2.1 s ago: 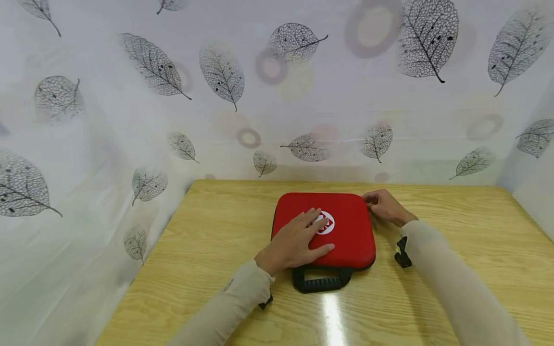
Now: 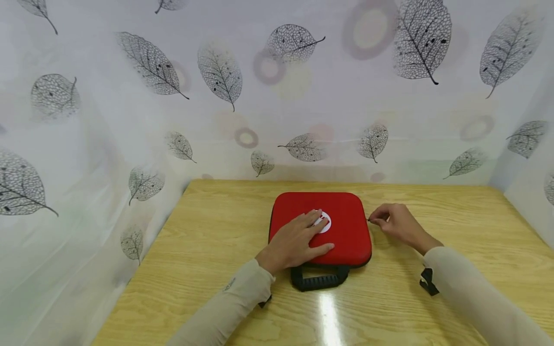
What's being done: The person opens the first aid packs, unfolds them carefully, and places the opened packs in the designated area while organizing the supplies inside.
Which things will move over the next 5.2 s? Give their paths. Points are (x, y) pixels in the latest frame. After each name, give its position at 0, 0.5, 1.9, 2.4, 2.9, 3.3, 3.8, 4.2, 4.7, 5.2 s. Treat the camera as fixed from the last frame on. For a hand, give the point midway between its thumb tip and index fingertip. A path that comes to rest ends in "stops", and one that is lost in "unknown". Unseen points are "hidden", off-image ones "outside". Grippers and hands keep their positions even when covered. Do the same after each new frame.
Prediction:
red first aid kit: (319, 232) (319, 232) (319, 231) (320, 231) (319, 231) (319, 231) (317, 230) (314, 230) (308, 228) (308, 231)
right hand: (373, 222) (376, 236) (376, 269) (370, 274) (360, 277) (360, 277) (365, 269) (370, 255) (368, 239) (367, 229)

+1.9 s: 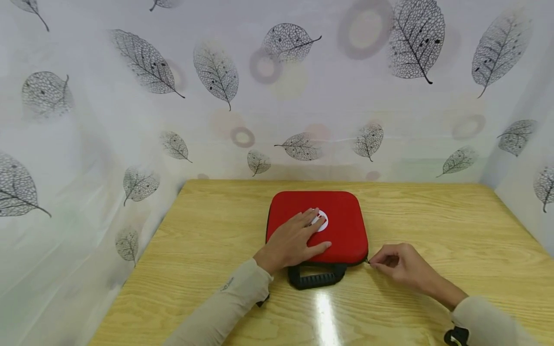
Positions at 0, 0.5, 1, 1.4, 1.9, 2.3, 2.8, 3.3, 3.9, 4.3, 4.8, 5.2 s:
right hand: (372, 267) (367, 271) (357, 274) (357, 274) (362, 266) (367, 253) (365, 237) (363, 227) (359, 215) (356, 210) stops

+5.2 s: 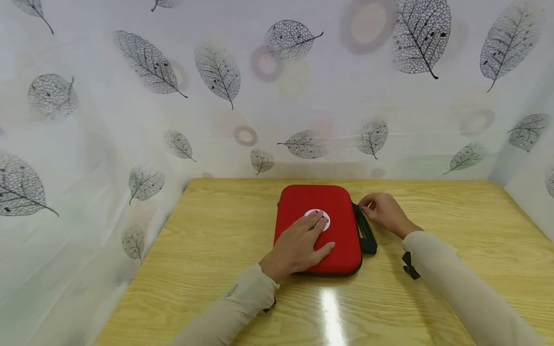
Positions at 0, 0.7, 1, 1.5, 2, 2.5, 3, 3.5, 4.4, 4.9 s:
right hand: (361, 209) (365, 222) (366, 225) (369, 232) (373, 245) (374, 256) (372, 267) (367, 279) (351, 287) (355, 285)

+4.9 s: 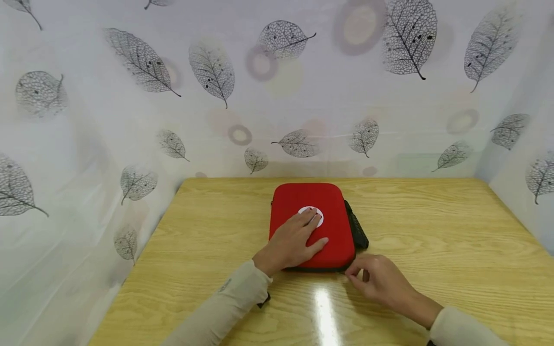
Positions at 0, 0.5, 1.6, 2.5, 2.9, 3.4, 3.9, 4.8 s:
left hand: (323, 230) (315, 230) (311, 235) (316, 232) stops
right hand: (349, 279) (359, 262) (367, 225) (361, 213) (364, 219) (368, 232) (371, 246) (372, 263)

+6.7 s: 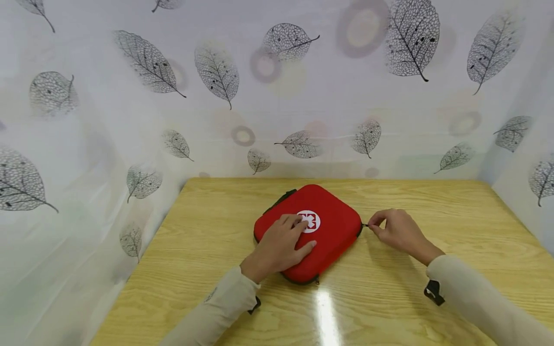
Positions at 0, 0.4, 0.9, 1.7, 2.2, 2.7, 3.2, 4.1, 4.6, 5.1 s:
red first aid kit: (308, 232) (309, 234) (314, 236) (319, 236) stops
left hand: (311, 234) (312, 236) (318, 241) (327, 239) (327, 239) (329, 235) (329, 234) (278, 251) (282, 262) (286, 265)
right hand: (370, 228) (367, 218) (360, 209) (355, 203) (357, 205) (361, 210) (362, 211) (367, 218) (354, 232) (350, 237)

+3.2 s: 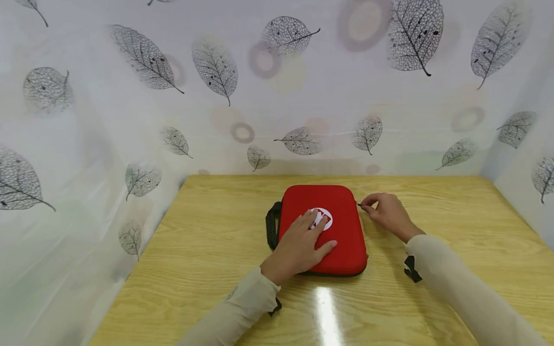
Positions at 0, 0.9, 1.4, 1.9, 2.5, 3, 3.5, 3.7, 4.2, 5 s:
red first aid kit: (321, 231) (321, 230) (321, 231) (321, 231) (324, 227) (329, 223) (334, 222) (336, 222) (339, 223) (344, 227)
left hand: (330, 232) (278, 249) (282, 260) (286, 263) (291, 251) (299, 239) (311, 232) (317, 230) (335, 226) (313, 219)
right hand: (362, 208) (368, 216) (354, 230) (351, 235) (355, 234) (362, 235) (362, 224) (356, 220) (338, 219) (366, 211)

